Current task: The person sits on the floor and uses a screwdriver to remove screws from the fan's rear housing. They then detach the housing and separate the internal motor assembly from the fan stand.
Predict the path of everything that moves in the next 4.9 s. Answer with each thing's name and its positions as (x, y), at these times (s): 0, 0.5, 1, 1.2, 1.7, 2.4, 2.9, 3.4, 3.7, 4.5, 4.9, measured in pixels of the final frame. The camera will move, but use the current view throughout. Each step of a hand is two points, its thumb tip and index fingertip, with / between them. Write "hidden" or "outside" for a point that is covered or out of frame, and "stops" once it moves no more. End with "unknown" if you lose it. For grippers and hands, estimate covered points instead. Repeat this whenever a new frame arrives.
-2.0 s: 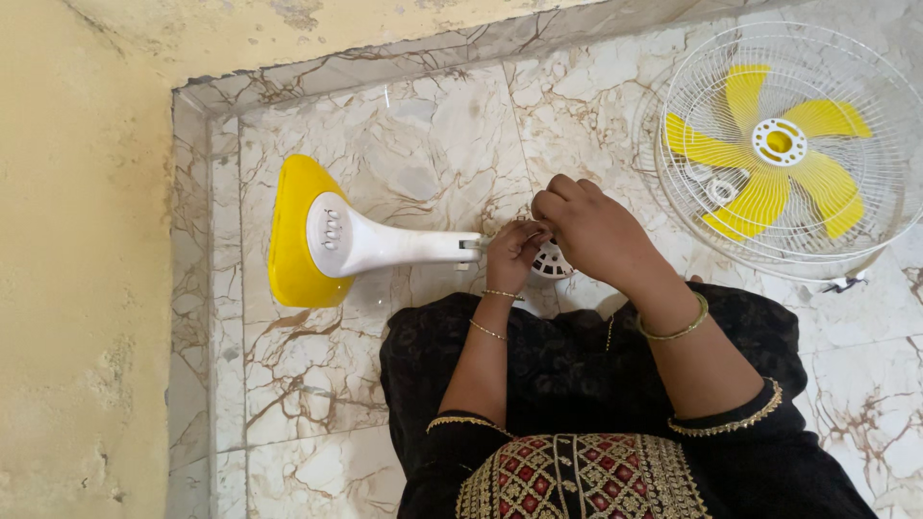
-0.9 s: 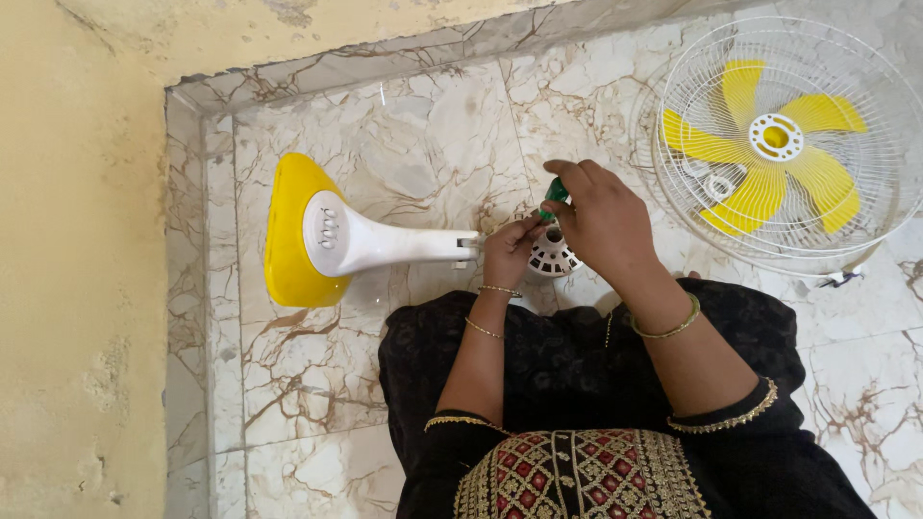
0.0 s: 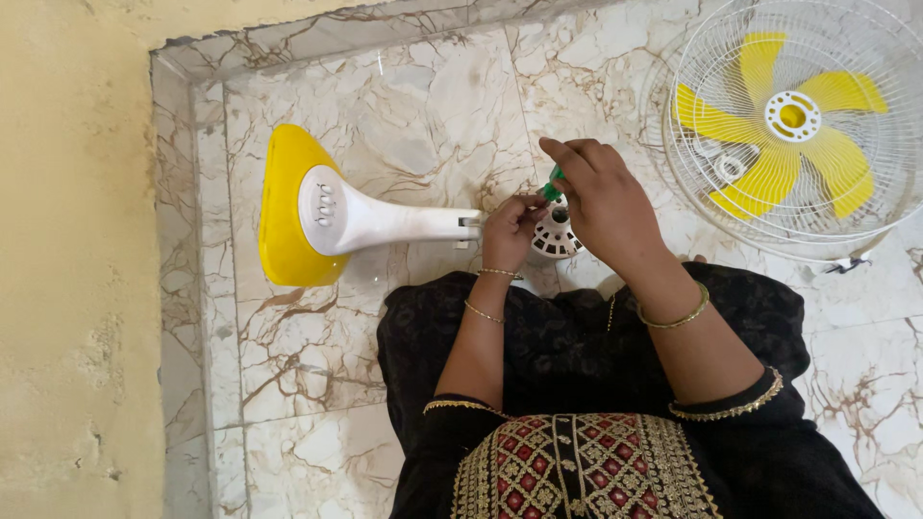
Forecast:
right hand: (560, 185)/(545, 143) (558, 192)/(536, 153) (556, 184)/(550, 149) (557, 195)/(541, 164) (545, 197)/(544, 168) (566, 186)/(556, 154) (551, 184)/(533, 162) (551, 168)/(537, 174) (536, 149)/(540, 142) (547, 179)/(531, 161) (541, 169)/(530, 160)

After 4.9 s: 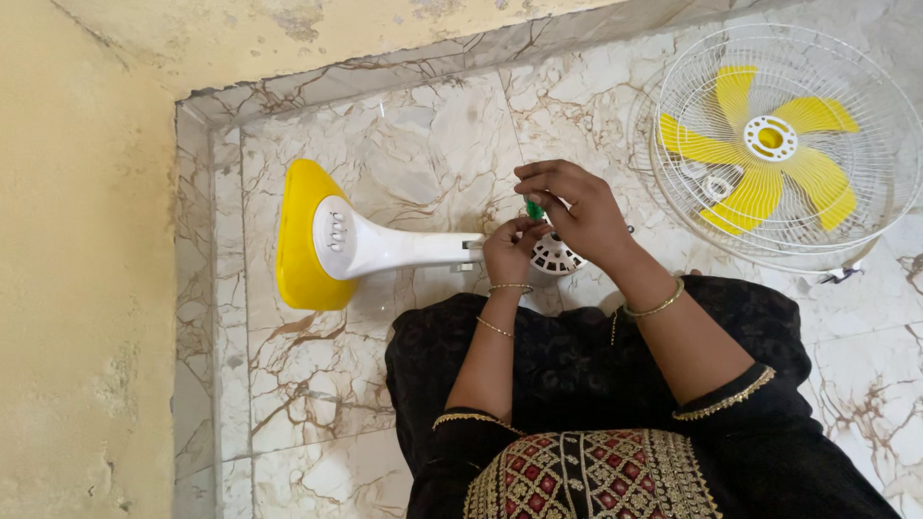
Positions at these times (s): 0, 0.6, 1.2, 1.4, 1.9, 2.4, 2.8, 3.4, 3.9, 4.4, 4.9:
green-handled screwdriver: (534, 212) (528, 203) (543, 208) (536, 217) (549, 203) (555, 208) (560, 213) (557, 222) (566, 228) stops
left hand: (539, 228)/(540, 224) (531, 229)/(536, 227) (536, 229)/(536, 212) (540, 230)/(530, 204) (546, 230)/(543, 218) (539, 230)/(537, 221) (540, 227)/(525, 220) (537, 258)/(538, 232) (537, 259)/(544, 243) (540, 255)/(540, 245) (546, 260)/(538, 234)
right hand: (534, 197)/(523, 190) (528, 219)/(529, 204) (552, 199)/(539, 181) (545, 213)/(531, 206) (528, 194)/(518, 189) (511, 195)/(501, 194) (535, 168)/(526, 165) (549, 212)/(540, 211) (565, 207)/(550, 221) (523, 206)/(523, 221) (554, 208)/(577, 204)

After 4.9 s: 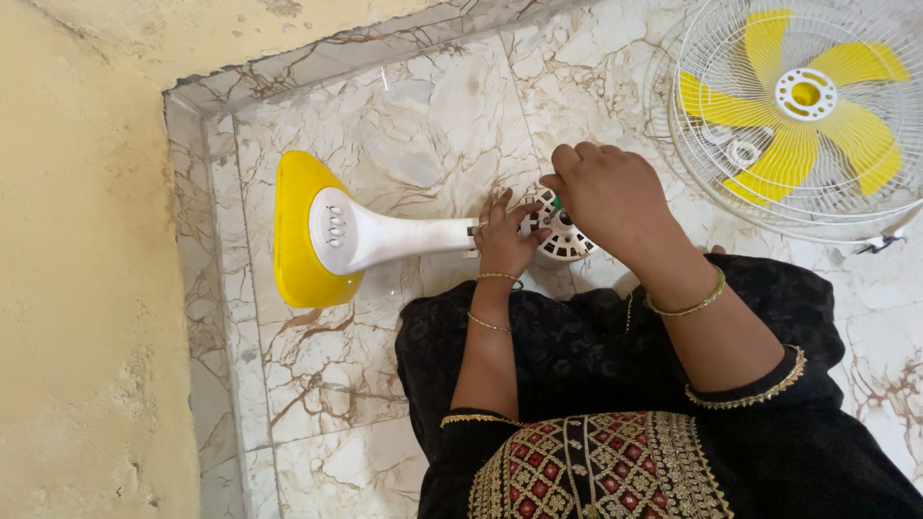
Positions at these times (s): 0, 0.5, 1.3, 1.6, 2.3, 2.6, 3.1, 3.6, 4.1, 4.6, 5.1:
green-handled screwdriver: (557, 203) (551, 210) (544, 221) (545, 230) (547, 217) (549, 200) (537, 174) (538, 193) (533, 185) (527, 188) (461, 170)
left hand: (549, 234)/(539, 207) (553, 237)/(531, 200) (542, 249)/(512, 217) (557, 293)/(537, 262) (554, 302)/(549, 280) (519, 259)/(509, 237) (535, 192)/(539, 183) (536, 213)/(535, 200) (537, 207)/(527, 196) (533, 204)/(520, 199) (479, 191)/(478, 188)
right hand: (545, 183)/(570, 177) (532, 223)/(525, 217) (563, 232)/(542, 218) (534, 207)/(523, 196) (552, 204)/(519, 193) (563, 202)/(537, 194) (520, 185)/(515, 124) (530, 175)/(508, 156) (535, 180)/(521, 146) (544, 170)/(536, 121) (547, 207)/(540, 201)

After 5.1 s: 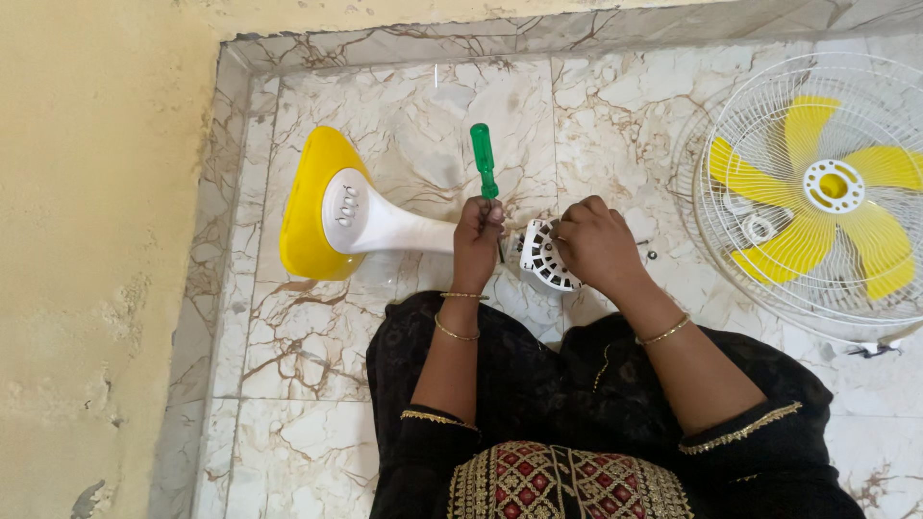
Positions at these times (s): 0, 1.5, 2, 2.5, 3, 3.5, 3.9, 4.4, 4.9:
green-handled screwdriver: (489, 187) (511, 202) (542, 216) (548, 218) (550, 213) (521, 198) (532, 200) (505, 205) (501, 204)
small metal screw: hidden hidden (605, 199) (593, 214) (588, 222) (566, 230) (576, 237) hidden hidden
left hand: (500, 212)/(500, 209) (519, 228)/(510, 223) (548, 266)/(531, 243) (547, 256)/(537, 245) (548, 252)/(540, 244) (552, 239)/(533, 229) (561, 244)/(538, 235) (534, 236)/(518, 232) (530, 231)/(514, 230)
right hand: (561, 244)/(556, 237) (564, 236)/(568, 231) (626, 194)/(622, 194) (609, 212)/(605, 207) (596, 224)/(590, 219) (583, 244)/(576, 235) (585, 244)/(584, 238) (640, 244)/(654, 241) (655, 243)/(668, 240)

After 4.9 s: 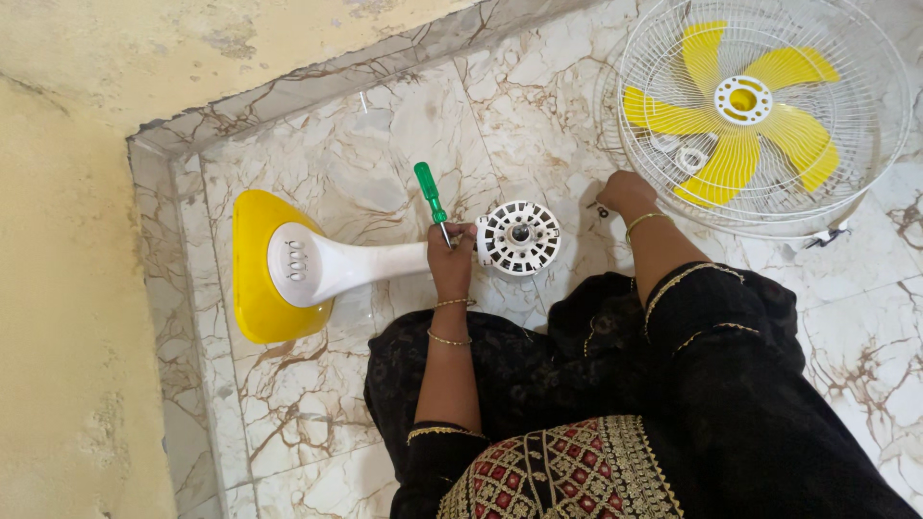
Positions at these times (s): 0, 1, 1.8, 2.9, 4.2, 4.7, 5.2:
green-handled screwdriver: (437, 209) (447, 212) (461, 238) (464, 210) (539, 201) (581, 157) (544, 181)
left hand: (473, 226)/(458, 230) (481, 222)/(459, 236) (504, 244)/(487, 253) (466, 234)/(487, 232) (484, 233)/(496, 242) (480, 228)/(457, 218) (496, 236)/(462, 215)
right hand: (603, 197)/(616, 190) (520, 171)/(531, 191) (509, 167)/(526, 193) (470, 200)/(470, 179) (541, 182)/(556, 176) (576, 162)/(573, 162) (540, 183)/(530, 181)

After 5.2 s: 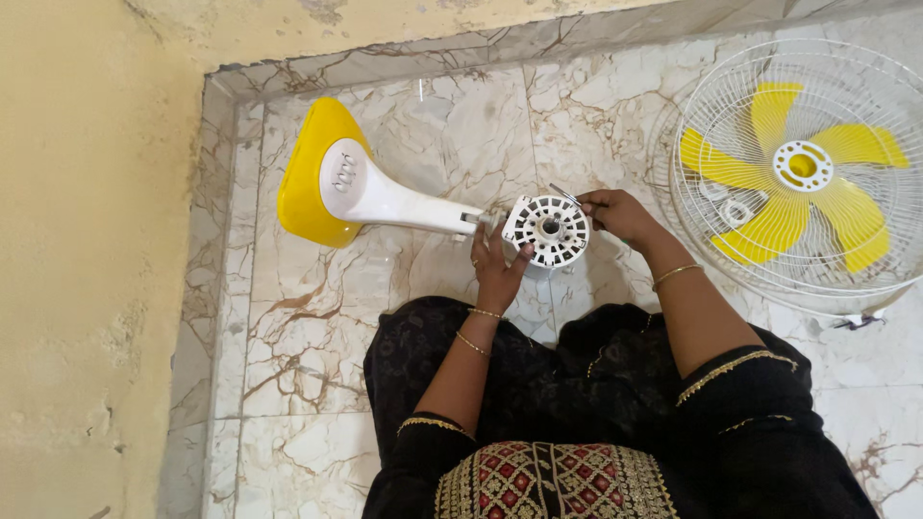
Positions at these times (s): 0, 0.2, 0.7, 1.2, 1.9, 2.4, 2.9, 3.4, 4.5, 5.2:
green-handled screwdriver: (588, 209) (599, 212) (605, 230) (584, 200) (636, 202) (658, 233) (685, 297) (680, 297) (586, 254) (548, 274)
left hand: (531, 249)/(502, 223) (525, 247)/(504, 227) (537, 254)/(504, 232) (543, 267)/(494, 223) (538, 357)/(523, 340) (505, 404)/(500, 402) outside outside (518, 343)/(513, 327) (505, 240)/(502, 196)
right hand: (584, 209)/(574, 206) (599, 211)/(589, 209) (590, 225)/(587, 235) (578, 201)/(577, 204) (631, 180)/(621, 180) (662, 194)/(642, 191) (703, 252)/(673, 247) (696, 255)/(670, 250) (582, 228)/(573, 224) (538, 261)/(535, 259)

